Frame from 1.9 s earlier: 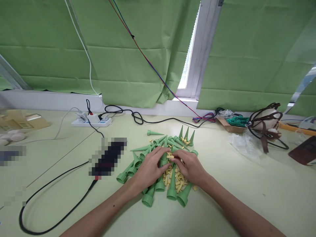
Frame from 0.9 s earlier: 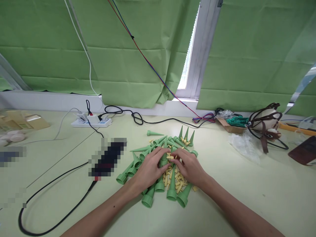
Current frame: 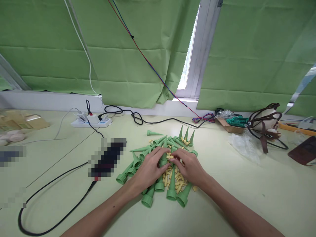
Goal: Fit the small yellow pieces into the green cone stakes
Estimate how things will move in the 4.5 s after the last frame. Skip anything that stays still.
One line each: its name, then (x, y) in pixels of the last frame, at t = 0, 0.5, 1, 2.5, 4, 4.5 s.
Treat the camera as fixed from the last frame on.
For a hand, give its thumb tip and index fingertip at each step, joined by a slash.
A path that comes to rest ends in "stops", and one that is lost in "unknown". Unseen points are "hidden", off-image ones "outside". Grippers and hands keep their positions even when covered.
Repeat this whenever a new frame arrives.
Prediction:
green cone stake: (163, 160) (163, 160) (163, 160) (172, 159) (178, 158) (177, 160)
small yellow valve piece: (169, 157) (170, 157) (170, 157) (175, 167) (177, 168) (177, 171)
left hand: (168, 161)/(172, 153) (168, 162)/(172, 152) (168, 162)/(172, 153) (171, 167)/(175, 153) (176, 171)/(181, 163) (176, 173)/(182, 169)
right hand: (173, 158)/(171, 159) (173, 158)/(173, 161) (173, 158)/(173, 161) (181, 151)/(179, 154) (180, 146)/(187, 157) (179, 147)/(185, 159)

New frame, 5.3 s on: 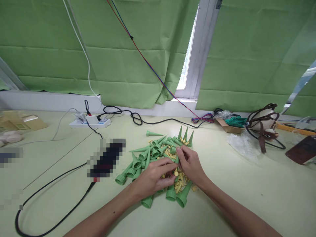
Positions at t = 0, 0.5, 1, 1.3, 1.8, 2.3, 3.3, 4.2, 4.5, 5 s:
green cone stake: (176, 161) (177, 161) (178, 161) (178, 159) (189, 136) (194, 143) (192, 145) (193, 142) stops
left hand: (174, 174)/(180, 171) (175, 174)/(180, 170) (176, 175)/(179, 164) (174, 170)/(176, 158) (166, 161)/(169, 157) (167, 161)/(170, 160) (169, 161)/(172, 163) (169, 164)/(172, 164) (170, 165)/(173, 167) (170, 166)/(173, 168)
right hand: (177, 148)/(184, 160) (177, 148)/(184, 159) (177, 148)/(185, 159) (179, 147)/(187, 157) (193, 129)/(194, 137) (195, 134)/(199, 142) (192, 137)/(195, 143) (189, 142)/(188, 144) (180, 143)/(177, 143) (179, 142)/(174, 140)

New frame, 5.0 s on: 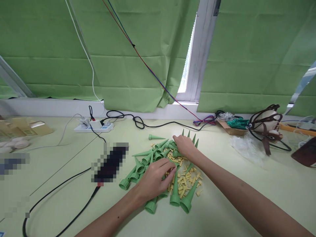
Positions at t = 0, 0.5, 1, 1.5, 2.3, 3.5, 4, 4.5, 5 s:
green cone stake: hidden hidden (174, 136) (171, 141) (166, 154) (169, 169) (171, 170) stops
left hand: (174, 170)/(176, 171) (174, 169)/(177, 172) (173, 167)/(176, 170) (169, 157)/(168, 149) (169, 156)/(168, 159) (172, 159)/(168, 166) (172, 160)/(169, 165) (169, 161)/(170, 159) (168, 160)/(170, 155)
right hand: (182, 145)/(177, 143) (182, 145)/(176, 143) (176, 139)/(174, 135) (174, 147)/(175, 137) (172, 164)/(169, 152) (179, 160)/(178, 163) (178, 159)/(180, 163) (178, 159)/(179, 162) (177, 159)/(175, 159)

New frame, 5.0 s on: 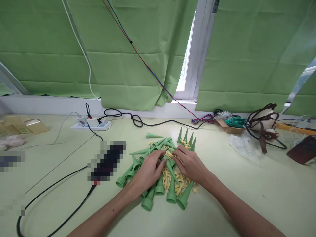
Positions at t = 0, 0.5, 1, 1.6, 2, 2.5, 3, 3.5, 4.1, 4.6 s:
green cone stake: (170, 168) (170, 168) (170, 168) (171, 169) (171, 169) (171, 169) (171, 166) (169, 160) stops
left hand: (165, 159)/(168, 153) (163, 153)/(168, 154) (164, 152)/(165, 158) (166, 156)/(168, 160) (166, 158)/(168, 156) (166, 158)/(168, 160) (168, 157)/(166, 159) (164, 154)/(163, 157) (165, 158)/(167, 158) (164, 158)/(167, 159)

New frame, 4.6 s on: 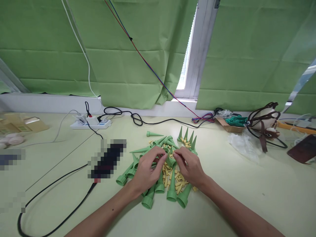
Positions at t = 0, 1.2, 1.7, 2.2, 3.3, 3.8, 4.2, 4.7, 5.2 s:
green cone stake: (170, 159) (172, 160) (172, 160) (170, 151) (169, 153) (170, 155) (171, 153) (171, 161) (172, 162)
left hand: (165, 157)/(168, 158) (166, 161)/(171, 161) (167, 161)/(172, 160) (162, 153)/(164, 152) (169, 158)/(169, 156) (168, 158)/(171, 156) (165, 151)/(164, 160) (169, 153)/(164, 169) (172, 161)/(167, 163)
right hand: (176, 155)/(173, 157) (175, 155)/(176, 162) (176, 154)/(177, 162) (179, 152)/(177, 156) (177, 154)/(175, 158) (176, 154)/(178, 162) (180, 150)/(178, 156) (179, 154)/(176, 159) (178, 153)/(177, 159)

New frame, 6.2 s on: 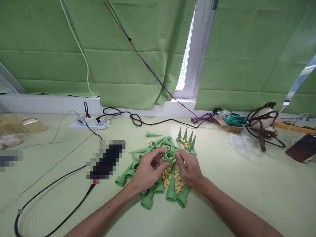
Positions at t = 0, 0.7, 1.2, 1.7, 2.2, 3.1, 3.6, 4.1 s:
green cone stake: (169, 157) (171, 163) (171, 158) (168, 160) (168, 159) (170, 166) (173, 160) (174, 166)
left hand: (171, 164)/(169, 157) (163, 162)/(173, 159) (165, 156)/(164, 164) (167, 157)/(164, 170) (171, 161)/(165, 170) (166, 164)/(177, 162) (166, 153)/(166, 156) (172, 159)/(169, 165)
right hand: (177, 155)/(178, 164) (178, 156)/(183, 167) (181, 156)/(181, 166) (176, 158)/(175, 165) (176, 158)/(178, 167) (175, 156)/(181, 167) (179, 151)/(184, 162) (179, 154)/(182, 164)

